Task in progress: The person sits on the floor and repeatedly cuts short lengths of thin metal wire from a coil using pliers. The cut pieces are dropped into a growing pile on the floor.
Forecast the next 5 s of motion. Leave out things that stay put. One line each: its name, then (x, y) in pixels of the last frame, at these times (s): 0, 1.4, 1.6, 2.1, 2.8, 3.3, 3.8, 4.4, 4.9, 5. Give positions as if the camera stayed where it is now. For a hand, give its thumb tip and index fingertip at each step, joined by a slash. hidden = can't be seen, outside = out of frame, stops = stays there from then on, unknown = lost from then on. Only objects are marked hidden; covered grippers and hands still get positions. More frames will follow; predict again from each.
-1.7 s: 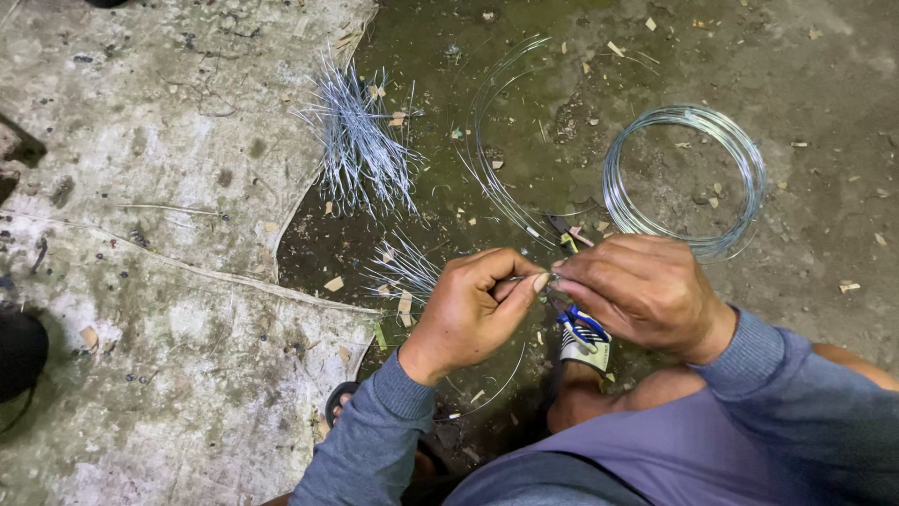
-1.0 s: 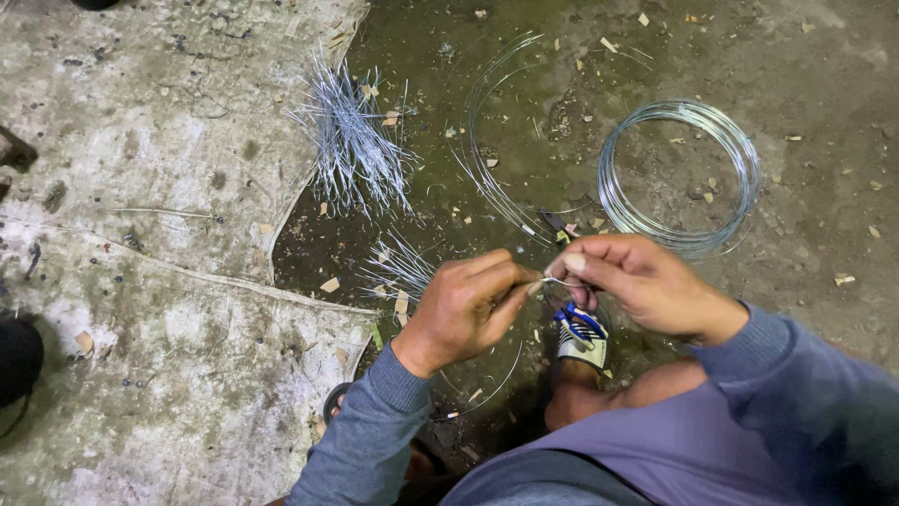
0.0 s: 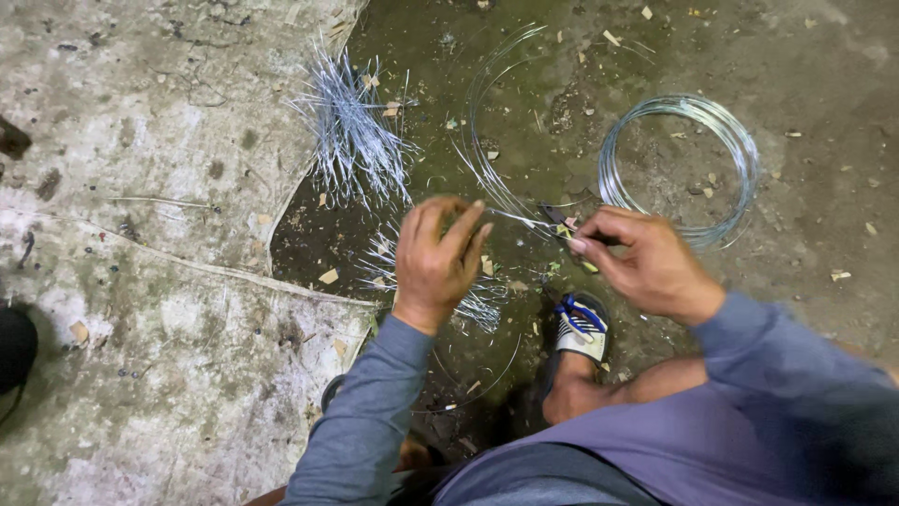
blue-handled pliers: (576, 312) (558, 305) (524, 262) (534, 239) (538, 269) (549, 275) (548, 274) (547, 272) (533, 255) (532, 255)
twisted bunch of long wire strands: (523, 219) (402, 107) (403, 89) (525, 89) (554, 131) (561, 141) (567, 132) (574, 123) (572, 113) (570, 108)
left hand: (498, 230)/(486, 214) (425, 209)/(421, 201) (412, 196)/(409, 185) (454, 219)/(450, 210) (480, 245)/(482, 242) (490, 245)/(507, 256) (487, 245)/(506, 254) (489, 237)/(507, 253) (492, 234)/(476, 211) (488, 235)/(474, 211)
right hand: (575, 248)/(577, 243) (564, 311)/(576, 285) (528, 279)/(537, 273) (533, 266)/(534, 261) (536, 289)/(539, 262) (543, 289)/(552, 275) (541, 295)/(548, 284) (541, 288)/(549, 272) (534, 274)/(547, 256) (532, 275)/(546, 255)

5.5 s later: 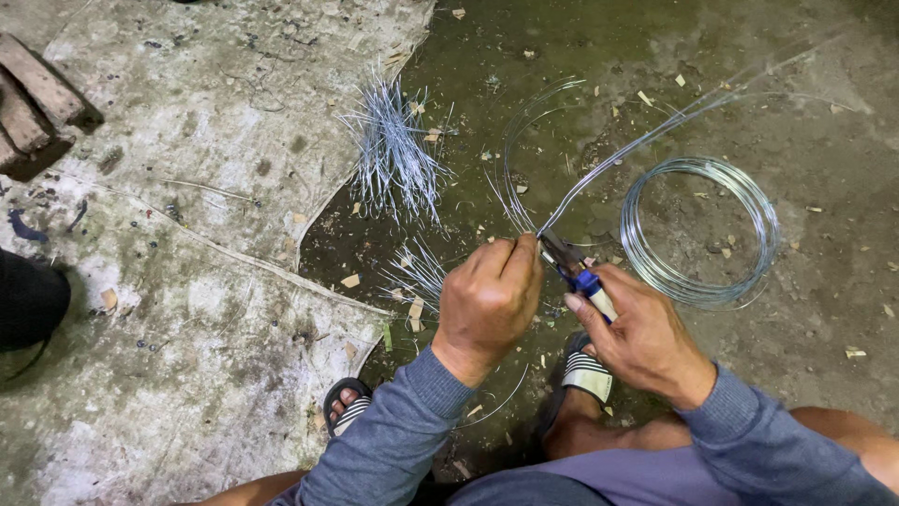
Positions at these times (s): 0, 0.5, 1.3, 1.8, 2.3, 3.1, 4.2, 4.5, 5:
blue-handled pliers: (583, 278) (586, 283) (586, 285) (559, 308) (564, 385) stops
twisted bunch of long wire strands: (639, 143) (654, 148) (648, 144) (606, 142) (565, 156) (550, 205) (447, 299) (450, 327) (428, 350)
left hand: (538, 252)/(532, 233) (535, 253)/(537, 244) (536, 248)/(544, 251) (522, 233)/(534, 230) (522, 255)/(528, 262) (526, 278)/(536, 292) (423, 267)/(434, 262) (400, 274)/(406, 268) (300, 279)/(308, 275)
right hand: (572, 303)/(574, 278) (576, 304)/(587, 294) (573, 302)/(580, 291) (564, 328)/(574, 318) (558, 325)/(554, 320) (539, 251)/(532, 253) (476, 324)/(473, 322) (473, 350)/(469, 353) (497, 396)/(490, 405)

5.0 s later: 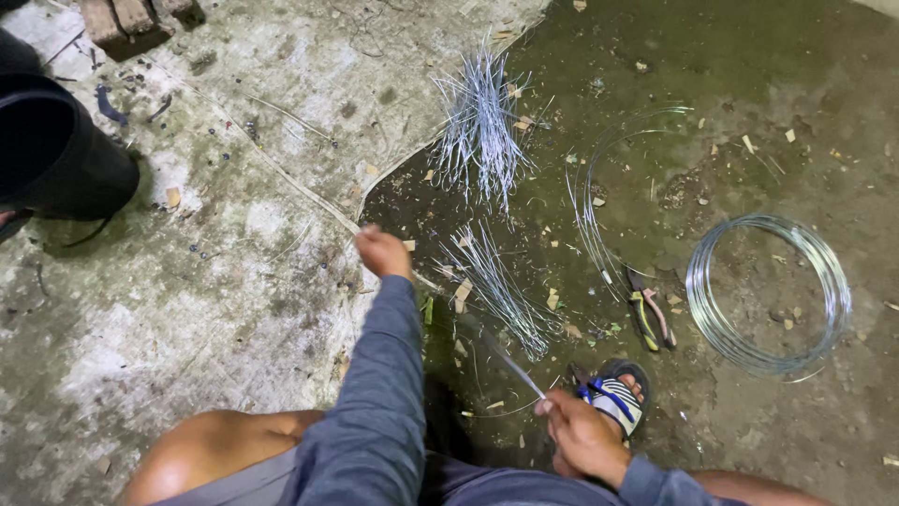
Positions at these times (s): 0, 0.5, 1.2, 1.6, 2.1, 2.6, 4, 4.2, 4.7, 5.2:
twisted bunch of long wire strands: (485, 335) (524, 167) hidden hidden hidden hidden hidden hidden hidden hidden
bunch of thin wire strands: hidden hidden hidden hidden hidden hidden hidden hidden (612, 288) (682, 294)
left hand: (373, 229)/(381, 228) (366, 135)/(341, 116) (300, 267)/(293, 207) (378, 171)/(380, 142) (451, 169)/(453, 158) (521, 334)/(524, 326) (560, 338)/(555, 338) (559, 332)/(554, 331) (614, 301)/(621, 283) (675, 251)/(678, 239)
right hand: (545, 399)/(536, 405) (536, 205)/(534, 203) (570, 322)/(580, 298) (614, 319)/(628, 301) (635, 340)/(638, 339) (537, 427)/(530, 424) (549, 451)/(547, 446) (580, 454)/(566, 458) (662, 390)/(653, 388) (700, 346)/(696, 338)

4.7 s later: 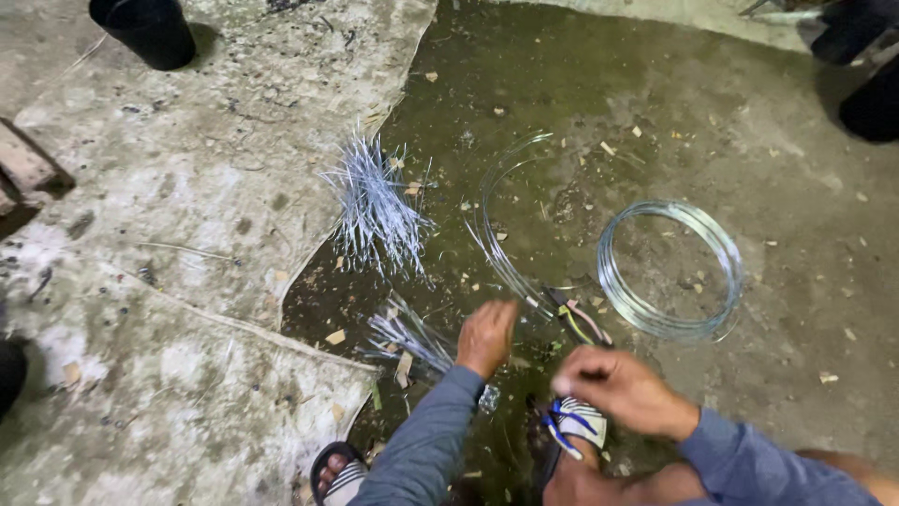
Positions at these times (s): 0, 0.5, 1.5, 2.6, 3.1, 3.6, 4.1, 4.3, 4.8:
bunch of thin wire strands: (508, 312) (529, 303) (558, 294) (606, 266) (604, 272) (604, 272) (611, 272) (614, 259) (595, 280)
left hand: (514, 322)/(514, 305) (507, 271)/(510, 260) (552, 291)/(566, 282) (569, 331)/(598, 330) (572, 333)/(600, 332) (573, 338)/(601, 334) (573, 343)/(597, 345) (559, 339)/(577, 344) (518, 339)/(533, 353)
right hand: (562, 389)/(556, 390) (560, 341)/(557, 335) (562, 307)/(549, 303) (656, 209)/(701, 156) (655, 212)/(704, 164) (655, 212)/(694, 175) (654, 210)/(694, 167) (662, 206)/(682, 170) (670, 235)/(662, 234)

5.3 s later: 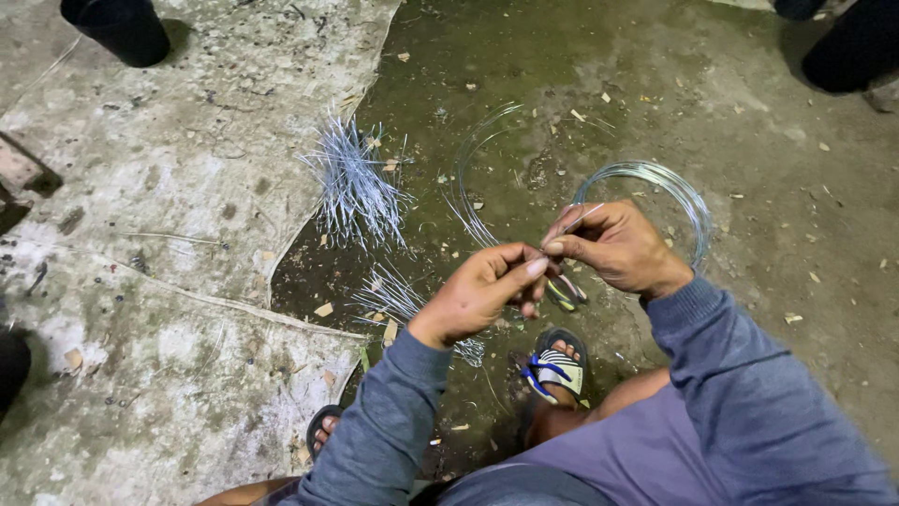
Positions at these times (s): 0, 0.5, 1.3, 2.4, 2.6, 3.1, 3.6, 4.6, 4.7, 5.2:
bunch of thin wire strands: (555, 246) (546, 238) (547, 246) (532, 243) (529, 249) (542, 281) (537, 273) (537, 272) (538, 271) (544, 306)
left hand: (539, 266)/(555, 273) (532, 261)/(536, 246) (536, 267)/(537, 249) (517, 260)/(518, 251) (519, 260)/(519, 249) (533, 296)/(533, 288) (528, 275)/(529, 267) (526, 280)/(529, 266) (526, 280)/(529, 266) (528, 314)/(533, 307)
right hand: (559, 245)/(551, 244) (556, 247)/(547, 238) (555, 252)/(550, 254) (552, 258)/(553, 242) (539, 273)/(536, 261) (559, 270)/(550, 264) (549, 299)/(541, 293) (547, 291)/(538, 290) (549, 292)/(546, 288) (556, 291)/(549, 295)

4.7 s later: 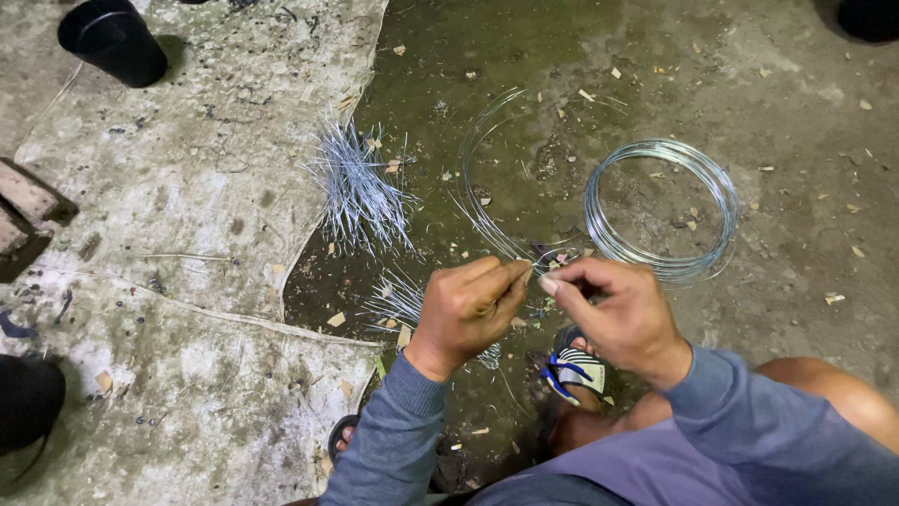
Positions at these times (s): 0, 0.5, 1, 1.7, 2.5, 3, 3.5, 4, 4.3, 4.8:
bunch of thin wire strands: (539, 268) (549, 304) (537, 277) (546, 302) (536, 290) (544, 309) (545, 300) (549, 302) (557, 313) (553, 302)
left hand: (526, 279)/(528, 265) (532, 315)/(537, 306) (522, 286)/(523, 278) (530, 316)/(531, 305) (525, 298)/(522, 297) (535, 320)/(521, 313) (538, 299)/(537, 308) (546, 313)/(540, 314) (551, 324)/(537, 318) (549, 313)/(536, 308)
right hand: (553, 289)/(550, 285) (561, 288)/(554, 291) (551, 289)/(543, 296) (553, 296)/(552, 296) (548, 300)/(544, 277) (552, 321)/(550, 321) (554, 312)/(557, 288) (567, 308)/(562, 303) (565, 306)/(559, 317) (563, 303)/(567, 306)

